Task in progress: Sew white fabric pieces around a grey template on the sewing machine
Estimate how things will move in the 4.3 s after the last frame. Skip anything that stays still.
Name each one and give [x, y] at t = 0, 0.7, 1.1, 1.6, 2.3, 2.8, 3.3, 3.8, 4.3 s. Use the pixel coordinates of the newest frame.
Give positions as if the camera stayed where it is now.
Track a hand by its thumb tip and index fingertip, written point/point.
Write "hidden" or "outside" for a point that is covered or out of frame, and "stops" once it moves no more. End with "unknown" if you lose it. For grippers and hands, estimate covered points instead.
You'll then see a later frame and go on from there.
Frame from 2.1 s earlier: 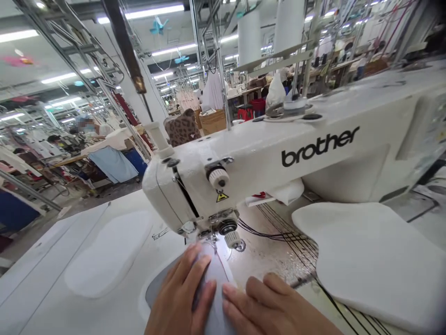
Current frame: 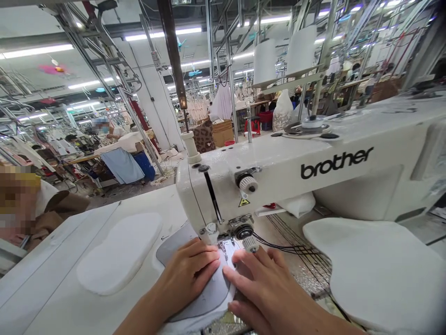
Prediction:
grey bib-shaped template: [193, 274] [190, 273] [185, 273] [181, 273] [175, 286] [179, 296] [184, 300] [188, 301] [189, 298]
white bib-shaped fabric piece: [193, 278] [189, 278] [185, 277] [181, 278] [175, 289] [179, 298] [184, 300] [188, 301] [189, 298]
left hand: [217, 262]/[224, 264] [215, 262]/[223, 262] [213, 266]/[223, 265] [214, 263]/[223, 262] [213, 265]/[223, 262] [212, 272]/[223, 264] [213, 273]/[221, 257] [213, 276]/[220, 255] [217, 290]/[222, 263]
right hand: [231, 300]/[226, 274] [233, 298]/[230, 276] [230, 297]/[229, 277] [231, 293]/[226, 269] [237, 284]/[228, 270] [238, 279]/[233, 282] [242, 281]/[233, 284] [242, 292]/[234, 294] [242, 298]/[237, 307]

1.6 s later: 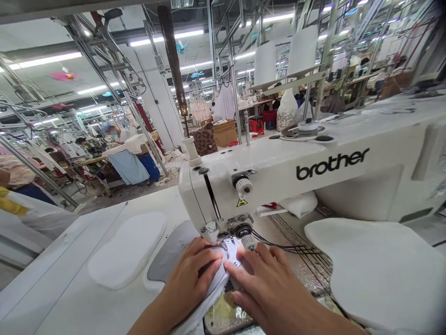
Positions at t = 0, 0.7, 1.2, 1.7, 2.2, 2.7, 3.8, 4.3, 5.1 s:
grey bib-shaped template: [185, 270] [179, 282] [183, 291] [187, 295] [191, 296] [192, 293] [189, 275] [184, 271] [179, 273]
white bib-shaped fabric piece: [185, 274] [179, 284] [183, 292] [187, 295] [191, 296] [192, 293] [188, 278] [184, 276] [179, 278]
left hand: [216, 261]/[224, 260] [215, 262]/[224, 260] [214, 269]/[225, 262] [215, 270]/[223, 255] [215, 273]/[222, 253] [219, 286]/[224, 261] [219, 274]/[228, 273] [216, 263]/[226, 258] [213, 267]/[225, 262]
right hand: [232, 289]/[227, 266] [238, 281]/[229, 267] [239, 276]/[234, 279] [243, 278]/[234, 281] [242, 289]/[235, 290] [242, 294]/[237, 303] [243, 283]/[235, 289] [240, 277]/[232, 275] [242, 275]/[231, 275]

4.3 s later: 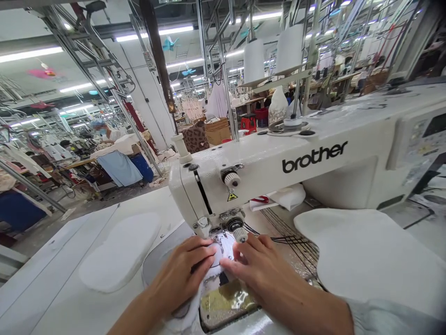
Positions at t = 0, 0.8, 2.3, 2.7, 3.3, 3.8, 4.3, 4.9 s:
grey bib-shaped template: [180, 268] [175, 271] [191, 292] [199, 295] [202, 294] [206, 298] [209, 299] [208, 304]
white bib-shaped fabric piece: [180, 273] [175, 275] [191, 292] [199, 295] [202, 294] [206, 298] [209, 299] [208, 304]
left hand: [211, 258]/[221, 253] [209, 262]/[221, 256] [209, 270]/[220, 251] [209, 271]/[219, 251] [211, 271]/[218, 252] [215, 270]/[218, 251] [219, 276]/[219, 251] [215, 264]/[216, 244]
right hand: [235, 270]/[227, 269] [237, 268]/[226, 269] [233, 286]/[238, 288] [239, 277]/[240, 287] [246, 284]/[244, 293] [250, 279]/[245, 290] [258, 295]/[247, 299] [256, 280]/[248, 288]

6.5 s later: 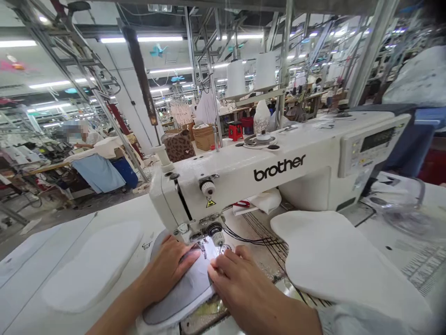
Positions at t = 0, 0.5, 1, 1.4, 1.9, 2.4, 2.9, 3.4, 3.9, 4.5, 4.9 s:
grey bib-shaped template: [178, 277] [173, 272] [170, 265] [170, 257] [170, 252] [166, 256] [164, 255] [163, 257] [161, 264] [153, 282] [154, 284]
white bib-shaped fabric piece: [178, 280] [173, 275] [170, 268] [171, 260] [170, 255] [164, 259] [163, 258] [163, 260] [161, 267] [153, 285] [154, 287]
left hand: [196, 253]/[190, 266] [194, 258]/[197, 256] [197, 264]/[202, 258] [195, 267]/[204, 264] [195, 268]/[206, 267] [197, 268]/[206, 263] [195, 272]/[206, 261] [191, 263]/[203, 261] [192, 263]/[204, 259] [194, 272]/[203, 260] [191, 269]/[204, 263]
right hand: [221, 282]/[217, 287] [220, 281]/[205, 279] [217, 280]/[201, 278] [216, 275]/[202, 274] [216, 267]/[203, 270] [219, 265]/[207, 271] [221, 270]/[203, 262] [219, 271]/[203, 264] [218, 271]/[202, 265] [219, 264]/[211, 275] [223, 267]/[212, 277]

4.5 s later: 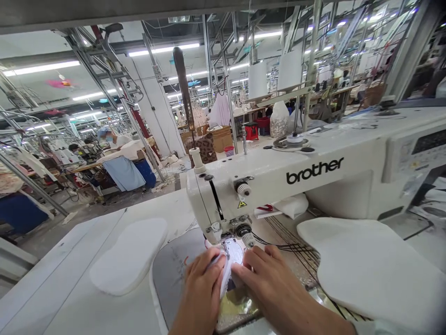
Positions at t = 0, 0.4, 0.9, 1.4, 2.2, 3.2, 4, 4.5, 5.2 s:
grey bib-shaped template: [183, 274] [183, 276] [182, 279] [180, 286] [185, 301] [186, 299] [125, 311] [71, 322] [71, 322]
white bib-shaped fabric piece: [183, 277] [183, 279] [182, 282] [180, 287] [185, 303] [188, 308] [191, 302] [192, 298] [190, 280]
left hand: [218, 270]/[226, 259] [216, 266]/[228, 262] [215, 265]/[225, 257] [219, 270]/[227, 259] [217, 263]/[223, 253] [217, 264]/[220, 249] unknown
right hand: [246, 264]/[237, 274] [249, 268]/[238, 276] [252, 270]/[240, 279] [252, 270]/[242, 280] [244, 264]/[241, 274] [249, 334]/outside unknown

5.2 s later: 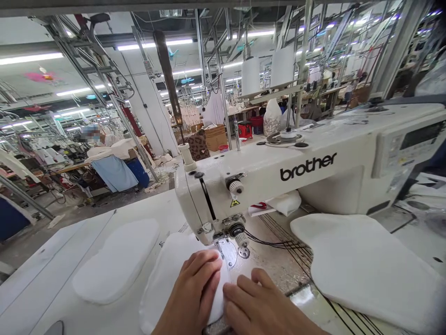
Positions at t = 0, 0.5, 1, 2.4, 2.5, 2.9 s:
left hand: [215, 272]/[226, 266] [215, 279]/[225, 280] [213, 285]/[225, 288] [215, 281]/[229, 266] [216, 279]/[228, 265] [218, 278]/[226, 262]
right hand: [227, 299]/[239, 317] [227, 295]/[235, 301] [228, 295]/[226, 289] [237, 265]/[235, 273] [238, 265]/[235, 272] [239, 262]/[235, 269]

